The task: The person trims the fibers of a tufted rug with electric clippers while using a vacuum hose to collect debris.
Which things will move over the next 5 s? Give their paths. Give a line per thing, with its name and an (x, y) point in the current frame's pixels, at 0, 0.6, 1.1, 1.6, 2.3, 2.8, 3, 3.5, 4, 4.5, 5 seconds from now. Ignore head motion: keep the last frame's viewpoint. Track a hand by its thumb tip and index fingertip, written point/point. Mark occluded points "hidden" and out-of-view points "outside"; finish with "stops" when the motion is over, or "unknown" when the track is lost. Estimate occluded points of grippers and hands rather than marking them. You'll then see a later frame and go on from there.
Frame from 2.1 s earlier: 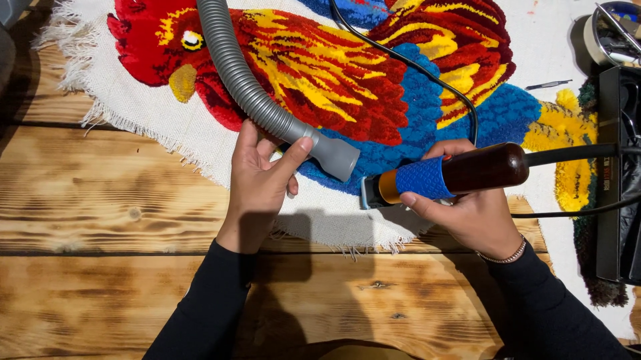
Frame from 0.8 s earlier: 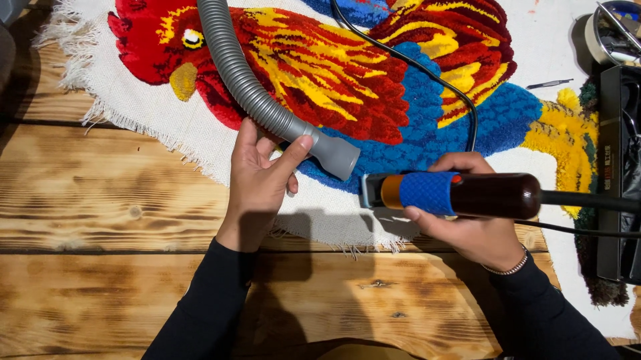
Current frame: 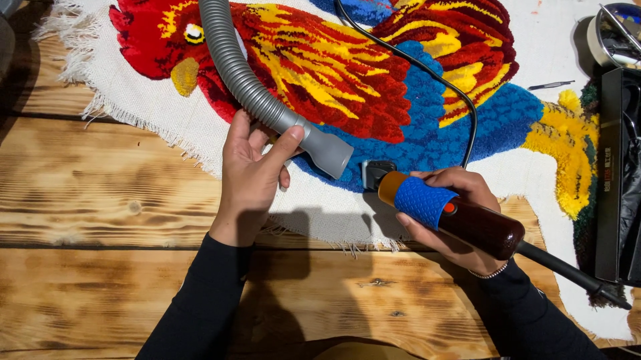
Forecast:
gray corrugated vacuum hose with nozzle: (247, 90) (247, 89) (247, 89) (246, 90) (260, 99) (250, 95) (250, 94) (248, 93) (247, 94) (247, 93) (259, 102)
corded electric clippers with blue grip: (441, 209) (436, 208) (437, 206) (437, 206) (483, 198) (452, 192) (448, 192) (440, 198) (434, 200) (430, 201) (498, 191)
left hand: (299, 130)/(280, 106) (297, 128)/(278, 103) (295, 129)/(278, 106) (293, 128)/(276, 105) (323, 153)/(296, 107) (307, 140)/(283, 106) (307, 141)/(283, 106) (304, 139)/(281, 109) (303, 138)/(280, 108) (302, 138)/(280, 110) (325, 156)/(295, 110)
right hand: (402, 222)/(435, 183) (397, 221)/(430, 183) (397, 219)/(432, 180) (397, 218)/(432, 179) (436, 205)/(476, 176) (412, 206)/(444, 168) (408, 207)/(438, 169) (400, 214)/(431, 171) (398, 217)/(422, 176) (394, 217)/(416, 178) (450, 195)/(493, 168)

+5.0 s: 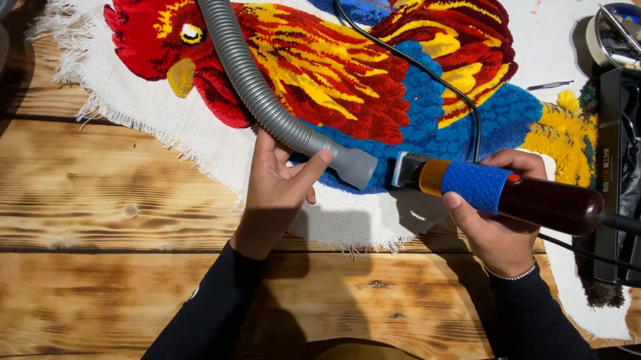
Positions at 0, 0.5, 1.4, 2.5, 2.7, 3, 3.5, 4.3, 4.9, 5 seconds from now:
gray corrugated vacuum hose with nozzle: (258, 100) (242, 95) (238, 94) stops
corded electric clippers with blue grip: (498, 191) (444, 204) (436, 202) (440, 200) (434, 196) (432, 193) (425, 199) (425, 195) (425, 189) (424, 188)
left hand: (325, 155)/(295, 108) (297, 134)/(271, 103) (293, 131)/(266, 106) (291, 130)/(265, 105) stops
right hand: (450, 195)/(494, 168) (400, 215)/(440, 177) (396, 213)/(432, 175) (397, 208)/(437, 170) (392, 207)/(432, 170) (389, 204)/(431, 164) (386, 208)/(428, 171) (384, 207)/(429, 169) (384, 197)/(430, 166) (383, 197)/(429, 165)

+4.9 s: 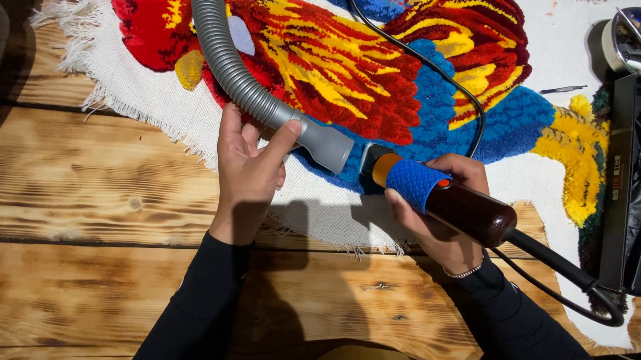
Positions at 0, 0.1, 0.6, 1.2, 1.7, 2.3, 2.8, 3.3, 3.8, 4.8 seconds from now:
gray corrugated vacuum hose with nozzle: (241, 87) (242, 87) (241, 87) (260, 93) (263, 92) (257, 91) stops
corded electric clippers with blue grip: (432, 190) (431, 189) (433, 190) (489, 190) (474, 193) (472, 186) (464, 184) (458, 181) stops
left hand: (296, 125)/(270, 101) (296, 124)/(270, 100) (293, 124)/(268, 95) (317, 134)/(290, 106) (324, 136)/(292, 103) (313, 130)/(285, 107) (310, 130)/(281, 105) stops
right hand: (389, 197)/(438, 166) (389, 197)/(437, 166) (390, 198)/(438, 167) (436, 184)/(493, 170) (427, 192)/(483, 174) (434, 185)/(463, 166) (426, 183)/(457, 165) (419, 181)/(451, 162) stops

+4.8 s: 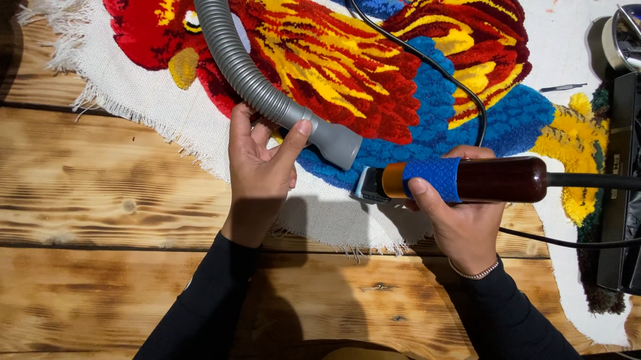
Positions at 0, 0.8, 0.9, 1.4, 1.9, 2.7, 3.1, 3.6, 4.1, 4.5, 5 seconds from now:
gray corrugated vacuum hose with nozzle: (249, 86) (248, 86) (248, 86) (249, 85) (252, 85) (245, 83) (245, 82) (245, 81) (269, 89) (268, 91) (259, 87)
corded electric clippers with blue grip: (455, 180) (454, 184) (452, 183) (476, 188) (467, 199) (447, 200) (441, 198) (443, 196) (508, 182) (495, 187) (459, 194)
left hand: (305, 125)/(278, 103) (302, 125)/(276, 100) (302, 124)/(275, 99) (304, 122)/(277, 100) (312, 124)/(278, 99) (305, 123)/(271, 100) (303, 122)/(270, 98) (302, 121)/(269, 96) (331, 139)/(294, 100) (333, 138)/(293, 101) (321, 131)/(291, 101)
right hand: (416, 182)/(447, 160) (415, 184)/(448, 163) (413, 183)/(444, 163) (434, 189)/(469, 169) (423, 204)/(472, 175) (404, 206)/(451, 173) (401, 206)/(446, 172) (403, 204)/(449, 168) (461, 179)/(512, 160) (448, 185)/(496, 167) (417, 195)/(469, 170)

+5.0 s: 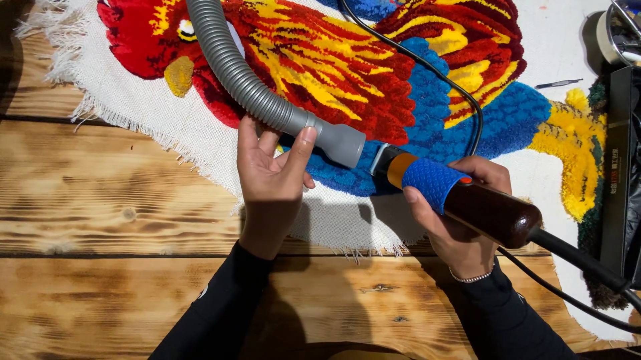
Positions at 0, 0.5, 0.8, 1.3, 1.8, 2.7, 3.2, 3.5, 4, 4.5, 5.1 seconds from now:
gray corrugated vacuum hose with nozzle: (247, 92) (241, 93) (239, 93) (237, 93) (235, 93) (234, 93) (231, 92) (229, 91) (274, 101) (259, 91) (247, 88)
corded electric clippers with blue grip: (449, 192) (444, 197) (438, 205) (433, 213) (431, 213) (430, 212) (434, 210) (430, 210) (501, 194) (462, 198) (455, 203)
left hand: (310, 134)/(280, 105) (306, 130)/(286, 108) (305, 130)/(283, 106) (303, 129)/(281, 107) (301, 127)/(279, 108) (299, 126)/(277, 108) (297, 125)/(275, 106) (294, 124)/(273, 109) (329, 144)/(311, 118) (312, 136)/(295, 113) (298, 128)/(281, 108)
right hand: (408, 194)/(458, 168) (401, 201)/(457, 175) (397, 208)/(451, 181) (393, 217)/(444, 191) (392, 217)/(445, 191) (393, 216)/(440, 190) (397, 213)/(439, 189) (394, 212)/(436, 186) (462, 191)/(505, 168) (423, 199)/(458, 175) (417, 208)/(455, 176)

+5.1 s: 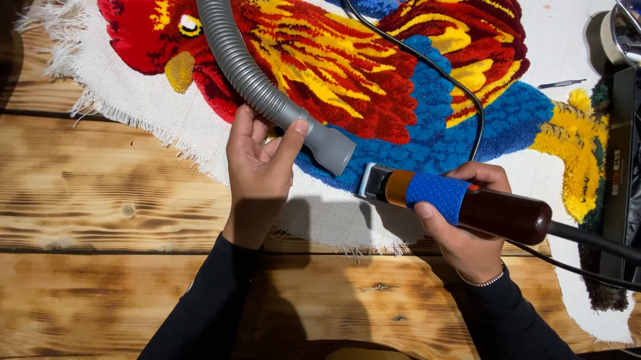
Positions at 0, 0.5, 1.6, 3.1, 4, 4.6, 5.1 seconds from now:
gray corrugated vacuum hose with nozzle: (250, 85) (273, 77) (286, 63) (294, 63) stops
corded electric clippers with blue grip: (460, 203) (471, 224) (452, 242) (446, 236) (451, 232) stops
left hand: (301, 125)/(284, 106) (326, 146)/(309, 106) (331, 124)/(325, 103) stops
right hand: (420, 208)/(459, 176) (444, 221)/(465, 210) (428, 236)/(445, 215) (424, 230)/(439, 211) (428, 227)/(444, 206) (427, 228)/(443, 206) (430, 223)/(446, 205)

